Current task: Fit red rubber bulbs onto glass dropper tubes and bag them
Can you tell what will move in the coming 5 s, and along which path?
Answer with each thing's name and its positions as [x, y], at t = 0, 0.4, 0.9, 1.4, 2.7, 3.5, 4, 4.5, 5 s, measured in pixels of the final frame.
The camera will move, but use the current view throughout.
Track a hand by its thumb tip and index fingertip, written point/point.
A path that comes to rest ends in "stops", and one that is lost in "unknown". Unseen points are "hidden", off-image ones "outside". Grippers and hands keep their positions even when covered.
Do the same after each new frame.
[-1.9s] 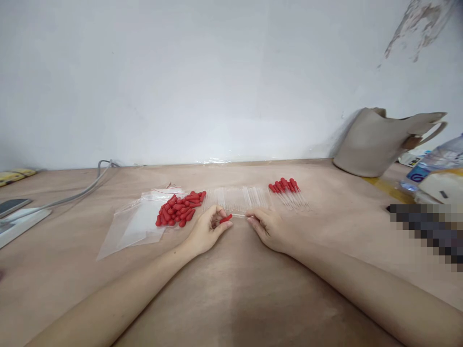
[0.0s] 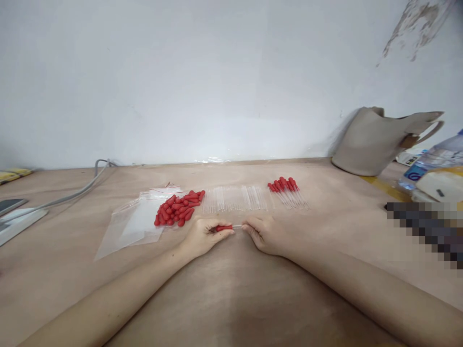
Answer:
red rubber bulb: [225, 227] [225, 227] [226, 225] [229, 226] [229, 227] [226, 232] [224, 233] [250, 196] [292, 183]
clear glass dropper tube: [242, 227] [242, 226] [244, 225] [246, 225] [247, 227] [244, 231] [243, 233] [266, 204] hidden
left hand: [232, 231]/[232, 227] [233, 231]/[233, 227] [233, 230]/[234, 225] [230, 229]/[231, 229] [233, 232]/[233, 229] [238, 230]/[238, 239] [238, 231]/[234, 246] [226, 231]/[225, 217] [227, 225]/[219, 234]
right hand: [244, 227]/[243, 230] [243, 227]/[245, 234] [244, 225]/[241, 228] [249, 227]/[245, 229] [250, 229]/[246, 228] [247, 234]/[242, 236] [247, 236]/[243, 237] [265, 206]/[262, 207] [291, 189]/[296, 196]

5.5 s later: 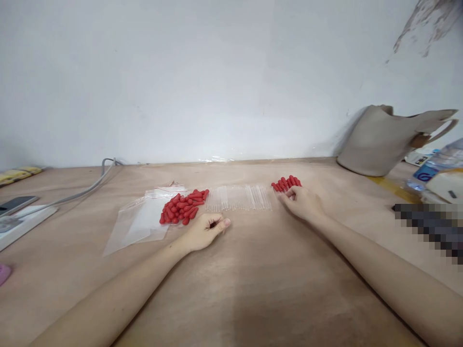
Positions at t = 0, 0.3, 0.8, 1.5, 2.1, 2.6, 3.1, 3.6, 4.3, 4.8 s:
red rubber bulb: hidden hidden hidden [200, 195] [203, 192] [209, 186] [227, 217] [230, 216] [232, 224] [232, 223]
clear glass dropper tube: hidden hidden hidden [260, 198] [260, 198] [262, 199] [249, 216] [247, 218] [248, 223] [248, 223]
left hand: [230, 222]/[222, 235] [232, 229]/[231, 228] [232, 229]/[230, 234] [202, 201]/[201, 200] [206, 190]/[206, 189] [214, 191]/[212, 188] [234, 219]/[227, 216] [234, 220]/[235, 216] [237, 227]/[240, 227] [237, 227]/[240, 224]
right hand: [282, 194]/[288, 199] [274, 193]/[279, 199] [287, 183]/[291, 185] [267, 202]/[263, 199] [266, 204]/[262, 201] [266, 203]/[260, 200] [255, 220]/[251, 220] [252, 223]/[246, 222] [254, 223]/[249, 226] [254, 223]/[250, 225]

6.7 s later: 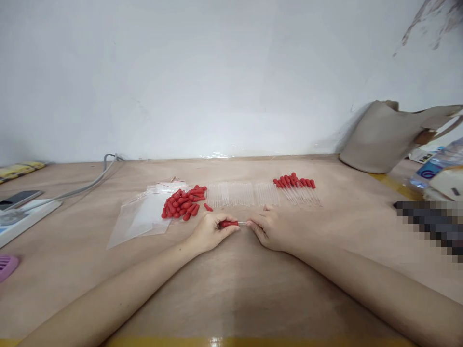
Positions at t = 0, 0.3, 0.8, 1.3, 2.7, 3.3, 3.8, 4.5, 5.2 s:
red rubber bulb: [230, 224] [230, 222] [294, 165] [308, 182] hidden hidden hidden hidden hidden
clear glass dropper tube: [248, 223] [248, 220] [305, 177] hidden hidden hidden hidden hidden hidden
red rubber bulb: [208, 207] [208, 207] [208, 207] [208, 207] [229, 212] [231, 216] [232, 218] [232, 214] [233, 219]
clear glass dropper tube: hidden hidden hidden hidden [250, 206] [247, 212] [248, 218] [248, 214] [249, 218]
left hand: [238, 227]/[238, 224] [238, 224]/[238, 222] [235, 222]/[238, 219] [235, 222]/[238, 221] [229, 216]/[230, 214] [238, 221]/[234, 217] [236, 220]/[239, 219] [236, 217]/[239, 210] [239, 223]/[242, 218]
right hand: [249, 222]/[253, 230] [249, 220]/[254, 227] [304, 178]/[304, 182] [305, 186]/[307, 192] [260, 209]/[252, 205] [256, 215]/[252, 216] [254, 219]/[248, 220] [255, 217]/[249, 214] [254, 220]/[246, 219]

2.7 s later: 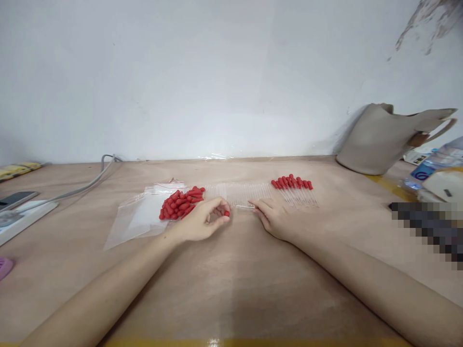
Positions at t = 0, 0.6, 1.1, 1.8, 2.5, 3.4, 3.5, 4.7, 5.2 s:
red rubber bulb: [226, 213] [229, 217] [230, 219] [230, 215] [231, 220] [232, 222] [231, 220] [231, 222] [275, 172]
clear glass dropper tube: [248, 207] [245, 213] [246, 219] [246, 215] [247, 219] [246, 221] [246, 220] [246, 221] [287, 180]
left hand: [227, 218]/[228, 215] [236, 222]/[232, 218] [234, 221]/[237, 220] [233, 218]/[237, 211] [237, 224]/[240, 219] [237, 225]/[242, 221] [236, 224]/[239, 215] [238, 226]/[240, 222] [232, 223]/[235, 215]
right hand: [257, 210]/[250, 206] [253, 216]/[250, 217] [251, 220]/[246, 221] [252, 218]/[247, 215] [252, 221]/[243, 220] [246, 223]/[243, 225] [246, 222]/[243, 223] [247, 222]/[246, 226] [284, 182]/[283, 186]

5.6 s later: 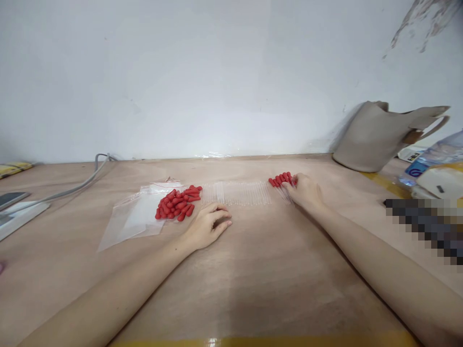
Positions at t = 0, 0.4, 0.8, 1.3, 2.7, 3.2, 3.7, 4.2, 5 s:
red rubber bulb: hidden hidden hidden [191, 188] [226, 210] [228, 218] [228, 217] [229, 219] [230, 222]
clear glass dropper tube: hidden [266, 191] [268, 187] [248, 203] [245, 209] [244, 215] [244, 214] [244, 217] [243, 222]
left hand: [230, 222]/[233, 218] [231, 221]/[233, 219] [226, 217]/[224, 217] [193, 188]/[195, 187] [230, 213]/[231, 206] [233, 219]/[237, 220] [232, 221]/[236, 216] [233, 222]/[237, 219] [234, 226]/[238, 223]
right hand: [286, 183]/[290, 183] [271, 191]/[275, 197] [275, 189]/[277, 192] [258, 205]/[250, 201] [251, 212]/[248, 212] [248, 215]/[243, 217] [250, 216]/[249, 217] [250, 218]/[244, 218] [243, 224]/[243, 228]

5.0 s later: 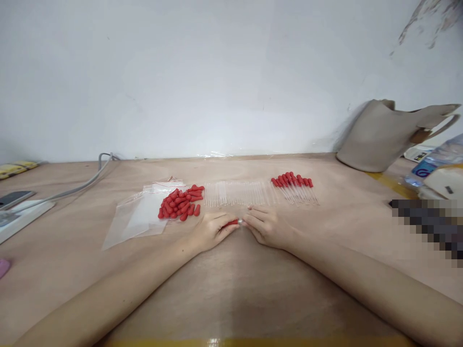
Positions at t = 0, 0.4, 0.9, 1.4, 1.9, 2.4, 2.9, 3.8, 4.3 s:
red rubber bulb: [232, 222] [233, 218] [232, 220] [232, 216] [293, 163] [295, 175] hidden hidden hidden
clear glass dropper tube: [246, 222] [249, 218] [247, 220] [247, 216] [300, 177] hidden hidden hidden hidden
red rubber bulb: [198, 210] [198, 210] [198, 210] [198, 210] [198, 210] [198, 210] [193, 205] [229, 208] [228, 209]
clear glass dropper tube: hidden hidden hidden hidden hidden hidden [274, 192] [245, 207] [245, 209]
left hand: [237, 226]/[240, 223] [237, 223]/[237, 216] [236, 225]/[239, 219] [236, 220]/[238, 215] [232, 219]/[234, 210] [232, 219]/[235, 213] [205, 211]/[194, 206] [231, 211]/[231, 211] [232, 212]/[235, 208]
right hand: [245, 224]/[245, 228] [249, 219]/[247, 222] [248, 221]/[248, 225] [246, 218]/[244, 220] [294, 177]/[293, 177] [291, 184]/[291, 185] [277, 193]/[281, 197] [256, 211]/[248, 210] [253, 214]/[248, 213]

